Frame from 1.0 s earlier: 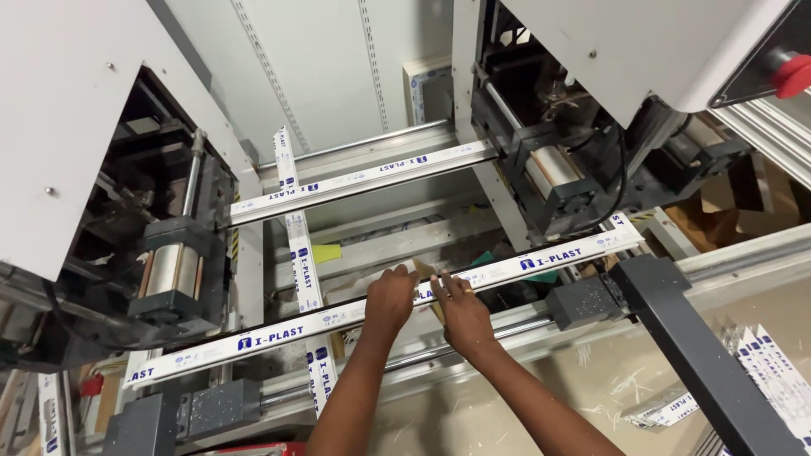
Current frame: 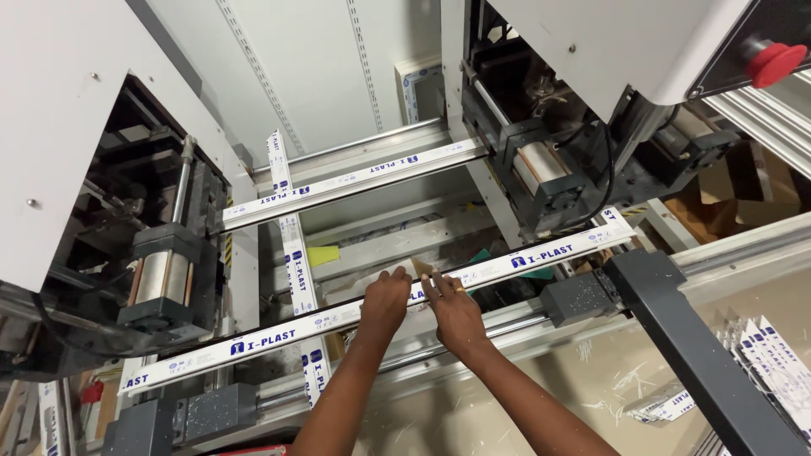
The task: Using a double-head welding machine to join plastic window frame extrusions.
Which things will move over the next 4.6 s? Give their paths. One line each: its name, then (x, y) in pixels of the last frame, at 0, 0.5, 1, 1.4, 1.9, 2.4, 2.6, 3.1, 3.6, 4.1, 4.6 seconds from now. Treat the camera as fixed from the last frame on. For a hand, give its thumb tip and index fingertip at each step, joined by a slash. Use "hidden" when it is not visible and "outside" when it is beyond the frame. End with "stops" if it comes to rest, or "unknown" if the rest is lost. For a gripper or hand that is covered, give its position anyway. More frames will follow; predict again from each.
left hand: (401, 290)/(404, 287) (406, 295)/(396, 296) (403, 307)/(397, 307) (389, 303)/(386, 292) (385, 322)/(381, 310) (388, 331)/(395, 298) (389, 321)/(394, 299) (384, 319)/(396, 305) (385, 313)/(393, 307) (337, 343)/(337, 306) (329, 345)/(340, 305)
right hand: (447, 317)/(426, 276) (447, 316)/(425, 276) (446, 318)/(425, 277) (435, 314)/(424, 278) (433, 312)/(424, 278) (430, 312)/(424, 278) (437, 315)/(424, 278) (443, 317)/(424, 278) (433, 350)/(426, 310) (385, 376)/(373, 323) (419, 356)/(417, 306)

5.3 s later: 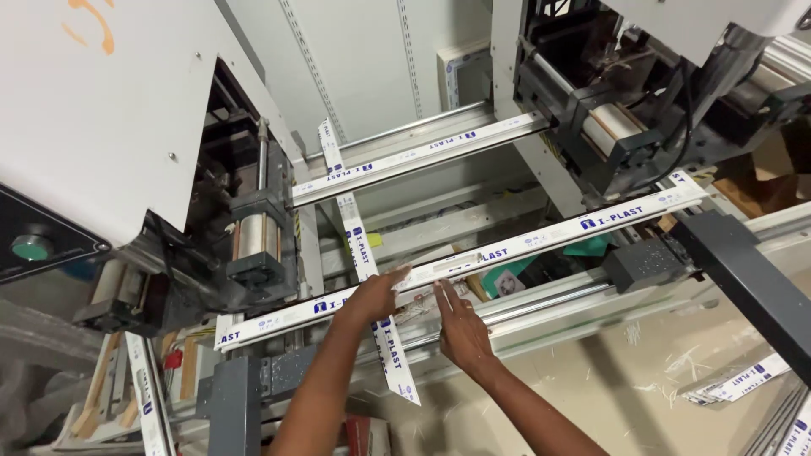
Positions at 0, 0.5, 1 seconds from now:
left hand: (387, 300)/(405, 267) (372, 321)/(384, 280) (368, 326)/(385, 279)
right hand: (450, 331)/(435, 287) (402, 347)/(404, 294) (394, 358)/(369, 322)

